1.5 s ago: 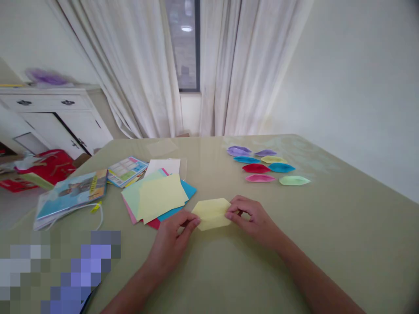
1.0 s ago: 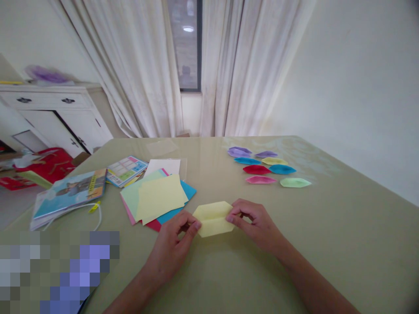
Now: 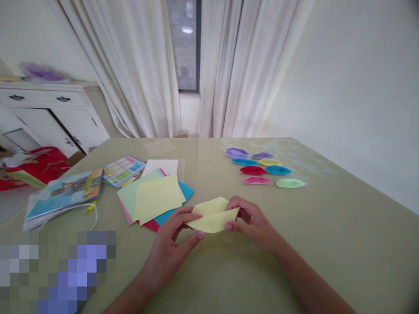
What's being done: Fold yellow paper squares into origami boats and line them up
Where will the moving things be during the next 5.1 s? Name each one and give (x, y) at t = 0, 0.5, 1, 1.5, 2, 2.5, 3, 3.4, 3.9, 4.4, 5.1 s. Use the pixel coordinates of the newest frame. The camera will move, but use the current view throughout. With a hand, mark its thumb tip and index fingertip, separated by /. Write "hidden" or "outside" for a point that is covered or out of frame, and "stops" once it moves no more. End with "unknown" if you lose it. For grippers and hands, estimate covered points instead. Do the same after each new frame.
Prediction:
yellow origami paper boat: (213, 215) (213, 215) (219, 237) (222, 223) (215, 224) (217, 225) (214, 224) (216, 223) (215, 220) (215, 214) (224, 226)
left hand: (200, 232)/(200, 219) (206, 238)/(211, 233) (207, 246)/(207, 213) (205, 231)/(203, 215) (200, 233)/(209, 225) (201, 231)/(205, 226) (198, 230)/(208, 222) (201, 233)/(206, 228) (196, 226)/(206, 219) (192, 214)/(195, 209) (208, 230)/(212, 230)
right hand: (224, 228)/(227, 216) (218, 227)/(213, 222) (219, 254)/(213, 246) (229, 225)/(224, 223) (224, 224)/(227, 225) (225, 231)/(221, 219) (225, 225)/(219, 220) (223, 232)/(217, 216) (224, 224)/(219, 218) (227, 217)/(232, 217) (238, 230)/(238, 231)

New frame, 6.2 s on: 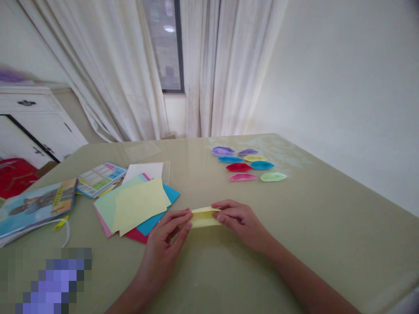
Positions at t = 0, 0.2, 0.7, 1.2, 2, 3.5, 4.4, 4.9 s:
yellow origami paper boat: (205, 216) (204, 217) (203, 220) (204, 223) (205, 227) (203, 226) (205, 230) (205, 234)
left hand: (189, 223)/(194, 216) (188, 222)/(192, 217) (189, 224)/(192, 221) (191, 226)/(193, 225) (186, 231)/(196, 231) (183, 230)/(191, 233) (192, 238)/(195, 238) (191, 243)/(198, 248)
right hand: (218, 217)/(212, 219) (216, 223)/(212, 220) (214, 216)/(209, 216) (214, 218)/(211, 220) (213, 235)/(207, 221) (217, 223)/(216, 226) (219, 224)/(222, 230) (215, 234)/(214, 237)

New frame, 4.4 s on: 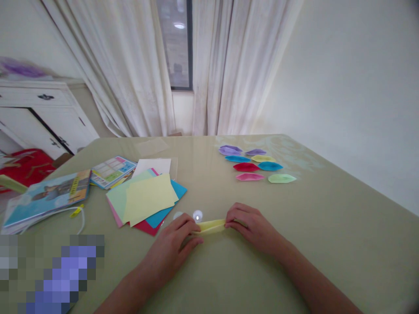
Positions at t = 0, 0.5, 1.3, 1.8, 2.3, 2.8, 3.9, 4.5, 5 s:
yellow origami paper boat: (211, 227) (211, 231) (215, 243) (216, 229) (219, 244) (219, 247) (217, 254) (217, 243) (217, 244)
left hand: (199, 234)/(201, 235) (198, 239)/(204, 244) (205, 256)/(207, 246) (198, 233)/(202, 230) (193, 235)/(196, 239) (188, 241)/(187, 249) (194, 265)/(192, 261) (196, 247)/(196, 245) (196, 238)/(192, 246)
right hand: (226, 223)/(228, 228) (221, 231)/(220, 234) (228, 236)/(234, 241) (233, 226)/(236, 228) (245, 243)/(247, 247) (248, 238)/(244, 249) (238, 239)/(242, 243) (235, 230)/(241, 233) (234, 231)/(239, 235)

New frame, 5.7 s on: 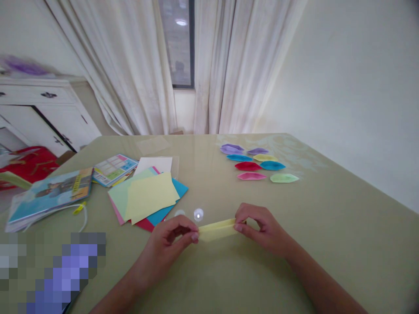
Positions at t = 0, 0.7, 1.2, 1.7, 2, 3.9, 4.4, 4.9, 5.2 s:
yellow origami paper boat: (217, 230) (214, 228) (213, 229) (216, 236) (219, 245) (225, 206) (224, 206) (215, 220) (218, 216)
left hand: (198, 233)/(197, 233) (196, 232)/(199, 237) (197, 232)/(200, 237) (199, 240)/(198, 240) (192, 238)/(191, 244) unknown
right hand: (236, 226)/(238, 231) (229, 230)/(229, 234) (227, 231)/(229, 235) (233, 233)/(234, 233) (243, 243)/(246, 244) (242, 208)/(245, 217) (241, 209)/(244, 217) (236, 215)/(239, 222) (235, 200)/(236, 207)

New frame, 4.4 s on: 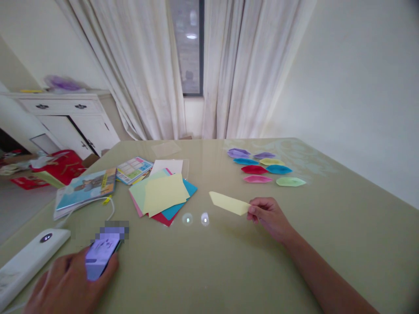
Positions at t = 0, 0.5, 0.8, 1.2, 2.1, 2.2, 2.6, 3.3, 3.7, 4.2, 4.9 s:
yellow origami paper boat: (230, 204) (222, 217) (224, 212) (221, 211) (222, 229) (222, 228) (223, 228) (221, 228) (222, 226) (222, 229) (224, 220)
right hand: (246, 207)/(249, 216) (242, 212)/(244, 220) (240, 199)/(242, 205) (238, 206)/(239, 210) (227, 234)/(231, 230) (224, 236)/(224, 231) (220, 239)/(221, 239) (222, 238)/(222, 239) stops

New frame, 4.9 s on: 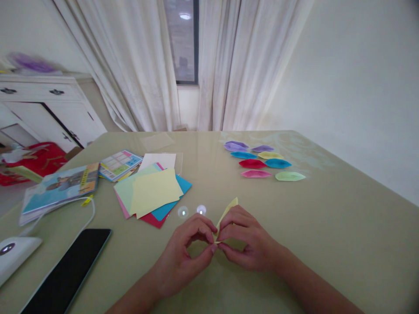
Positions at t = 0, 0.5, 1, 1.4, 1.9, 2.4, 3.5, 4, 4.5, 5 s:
yellow origami paper boat: (221, 222) (220, 222) (222, 222) (222, 223) (221, 222) (222, 220) (218, 232) (219, 231) (217, 230) (217, 221)
left hand: (214, 245)/(213, 246) (212, 249)/(212, 248) (214, 243)/(217, 240) (215, 244)/(218, 242) stops
right hand: (220, 243)/(221, 246) (219, 245)/(220, 246) (222, 242)/(219, 243) (221, 243)/(220, 244) (220, 243)/(221, 244) (221, 242)/(221, 244) (220, 239)/(220, 241) (220, 239)/(221, 241) (218, 237)/(217, 238) (222, 229)/(219, 224)

